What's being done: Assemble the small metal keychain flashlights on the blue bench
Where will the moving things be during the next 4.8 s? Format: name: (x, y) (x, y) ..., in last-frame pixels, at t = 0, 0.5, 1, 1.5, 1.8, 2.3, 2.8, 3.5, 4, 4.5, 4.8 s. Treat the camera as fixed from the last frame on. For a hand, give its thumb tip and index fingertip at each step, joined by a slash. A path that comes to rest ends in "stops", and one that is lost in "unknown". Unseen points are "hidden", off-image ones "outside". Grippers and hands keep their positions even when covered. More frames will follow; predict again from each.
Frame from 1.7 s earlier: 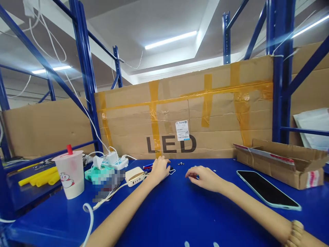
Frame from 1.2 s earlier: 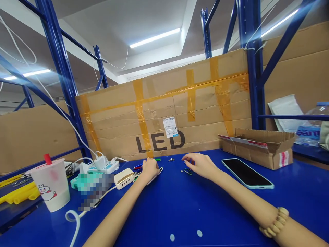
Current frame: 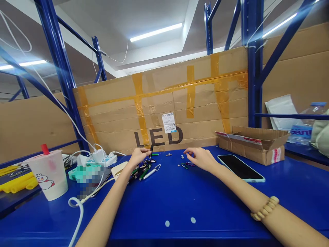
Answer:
black keychain flashlight: (151, 151) (134, 140) (147, 157) (142, 149) (126, 148) (115, 148) (119, 149) (124, 151) (114, 154) (116, 155) (118, 155)
black flashlight with clip: hidden hidden hidden hidden hidden (152, 162) (167, 155) (168, 161) hidden hidden hidden
left hand: (151, 152)/(151, 153) (135, 140)/(138, 141) (147, 160)/(148, 156) (143, 154)/(142, 152) (129, 147)/(127, 149) (120, 147)/(120, 147) unknown
right hand: (189, 154)/(185, 154) (188, 157)/(185, 157) (191, 156)/(187, 157) (195, 152)/(192, 152) (170, 162)/(166, 159) (157, 157)/(158, 159) (168, 146)/(166, 148) (165, 158)/(162, 155) (136, 178)/(131, 173) (144, 160)/(145, 159) (158, 151)/(156, 153)

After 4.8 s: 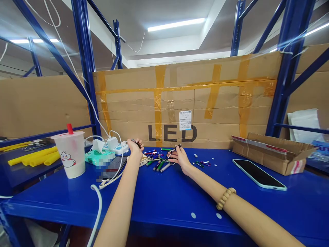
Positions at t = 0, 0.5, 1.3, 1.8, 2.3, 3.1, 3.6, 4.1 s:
black keychain flashlight: (137, 144) (134, 140) (125, 142) (130, 140) hidden hidden hidden hidden
green keychain flashlight: hidden (138, 195) (138, 195) (174, 164) (186, 142) (184, 149) (155, 144) (149, 139)
left hand: (133, 139)/(135, 142) (130, 136)/(133, 140) (120, 137)/(124, 140) (127, 134)/(129, 138) (168, 145)/(161, 155) (181, 157)/(180, 153) (163, 143)/(161, 142) (151, 135)/(151, 137)
right hand: (176, 146)/(173, 148) (151, 163)/(148, 155) (148, 191)/(141, 183) (168, 168)/(166, 165) (184, 144)/(181, 143) (181, 152)/(180, 146) (169, 168)/(165, 161) (171, 167)/(168, 163)

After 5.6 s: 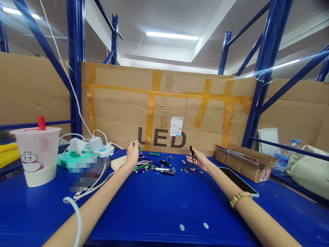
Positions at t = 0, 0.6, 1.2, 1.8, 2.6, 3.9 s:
green keychain flashlight: (137, 148) (138, 147) (139, 147) (140, 148) (149, 154) (143, 151)
left hand: (137, 140)/(139, 145) (140, 140)/(141, 146) (139, 141)/(141, 147) (140, 141)/(142, 147) (158, 153)/(154, 158) (146, 149)/(146, 155)
right hand: (190, 148)/(186, 149) (159, 157)/(157, 153) (166, 161)/(167, 163) (164, 167)/(163, 163) (204, 163)/(206, 162) (157, 176)/(152, 166)

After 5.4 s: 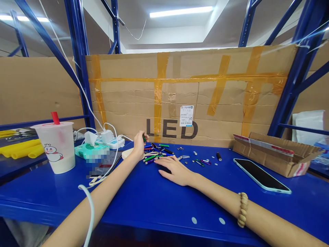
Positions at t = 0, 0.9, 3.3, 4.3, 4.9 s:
green keychain flashlight: (144, 139) (160, 153) (142, 135) (160, 158) hidden
left hand: (144, 132)/(144, 135) (164, 154)/(159, 158) (151, 136)/(147, 140) (163, 161)/(160, 163) (161, 146)/(159, 153)
right hand: (159, 171)/(153, 163) (165, 167)/(163, 164) (157, 159)/(157, 158) (165, 160)/(160, 159) (172, 148)/(171, 147)

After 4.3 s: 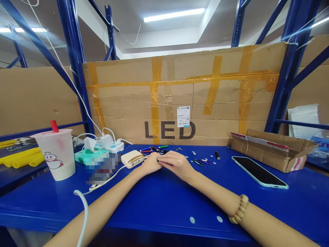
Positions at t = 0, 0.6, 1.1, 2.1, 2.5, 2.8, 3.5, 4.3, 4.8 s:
left hand: (161, 162)/(159, 164) (158, 148)/(157, 155) (161, 154)/(158, 158) (158, 153)/(159, 153) (157, 156)/(161, 154) (154, 154)/(160, 149) (154, 145)/(160, 156) (156, 144)/(158, 157) unknown
right hand: (162, 161)/(158, 161) (170, 150)/(169, 148) (169, 151)/(167, 149) (166, 156)/(164, 155) (168, 162)/(165, 159) (168, 164)/(164, 163) (160, 158)/(160, 151) (162, 165)/(160, 155) (163, 161)/(158, 154)

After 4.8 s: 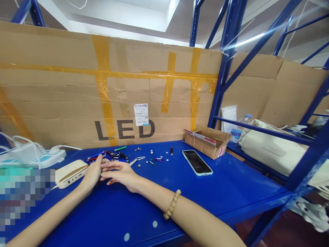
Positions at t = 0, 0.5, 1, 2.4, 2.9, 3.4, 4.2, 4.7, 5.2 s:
smartphone in light blue case: (197, 162) (197, 162) (197, 162) (209, 171) (214, 176) (208, 182) stops
right hand: (96, 179)/(98, 168) (102, 171)/(102, 164) (177, 150)/(183, 146) (201, 170)/(212, 155) (209, 170)/(217, 161) (184, 164)/(188, 150) (110, 175)/(110, 176) (120, 164)/(119, 165) (121, 164)/(121, 164)

